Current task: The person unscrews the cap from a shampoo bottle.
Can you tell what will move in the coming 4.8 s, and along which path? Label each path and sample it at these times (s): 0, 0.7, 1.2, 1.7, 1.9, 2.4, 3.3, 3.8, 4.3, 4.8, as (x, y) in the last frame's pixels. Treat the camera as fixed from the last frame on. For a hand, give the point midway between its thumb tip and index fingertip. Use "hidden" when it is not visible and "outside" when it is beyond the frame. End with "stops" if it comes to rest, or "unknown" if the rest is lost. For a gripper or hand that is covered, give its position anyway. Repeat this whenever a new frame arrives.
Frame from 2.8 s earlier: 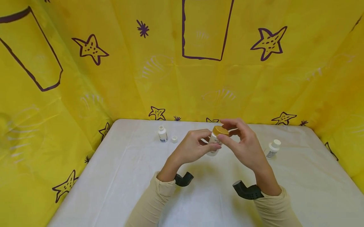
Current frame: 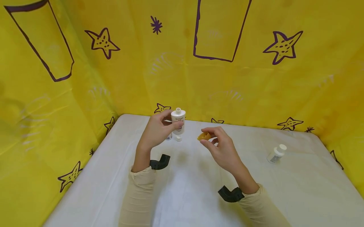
white oval shampoo bottle with purple label: (178, 122) (164, 131) (161, 136) (161, 139) stops
gold oval cap: (204, 136) (182, 139) (176, 143) (175, 144) (175, 145) stops
left hand: (180, 121) (164, 128) (161, 134) (160, 136) (160, 137) (161, 137) (170, 117) (205, 114) (235, 125) (262, 135)
right hand: (200, 137) (177, 141) (172, 145) (170, 147) (170, 148) (170, 148) (201, 136) (231, 128) (266, 128) (288, 135)

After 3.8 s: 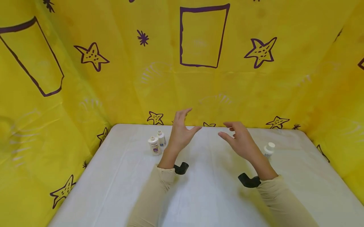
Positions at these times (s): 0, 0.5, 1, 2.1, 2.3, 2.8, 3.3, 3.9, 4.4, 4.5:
round white bottle with gray label: (268, 152) (268, 152) (268, 152) (266, 153) (266, 152) (256, 143) (238, 138) (216, 136) (212, 138) (211, 138)
round white screw cap: (271, 146) (271, 146) (271, 146) (271, 145) (271, 145) (260, 136) (241, 131) (218, 129) (214, 130) (214, 131)
left hand: (194, 118) (224, 127) (251, 135) (271, 152) (271, 152) (261, 145) (243, 141) (221, 138) (217, 138) (218, 138)
right hand: (220, 130) (252, 127) (274, 133) (267, 146) (267, 145) (256, 138) (238, 133) (215, 131) (211, 133) (210, 134)

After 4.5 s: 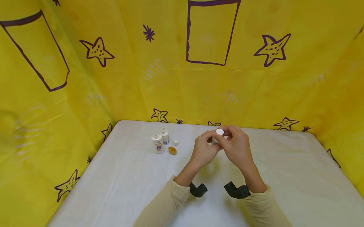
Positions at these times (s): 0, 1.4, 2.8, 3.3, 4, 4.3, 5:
round white screw cap: (220, 132) (223, 136) (225, 138) (221, 135) (225, 136) (225, 137) (222, 136)
left hand: (223, 139) (225, 148) (227, 151) (222, 147) (226, 151) (226, 150) (224, 148)
right hand: (216, 135) (217, 141) (221, 142) (218, 137) (220, 138) (220, 140) (220, 136)

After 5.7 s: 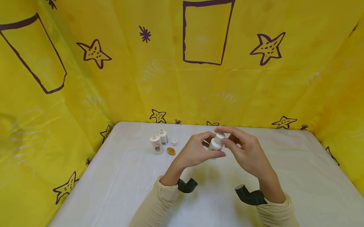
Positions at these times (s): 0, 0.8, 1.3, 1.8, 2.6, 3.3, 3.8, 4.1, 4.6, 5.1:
round white bottle with gray label: (215, 146) (216, 146) (215, 145) (216, 146) (213, 145) (212, 145) (207, 132) (205, 124) (203, 119) (203, 124)
round white screw cap: (220, 136) (222, 138) (219, 137) (222, 138) (219, 137) (223, 137) (224, 132) (221, 126) (217, 124) (217, 128)
left hand: (222, 149) (223, 151) (221, 148) (223, 151) (220, 148) (220, 149) (212, 134) (208, 123) (205, 117) (203, 123)
right hand: (218, 137) (219, 142) (217, 138) (219, 142) (216, 136) (216, 139) (221, 132) (219, 126) (216, 125) (215, 129)

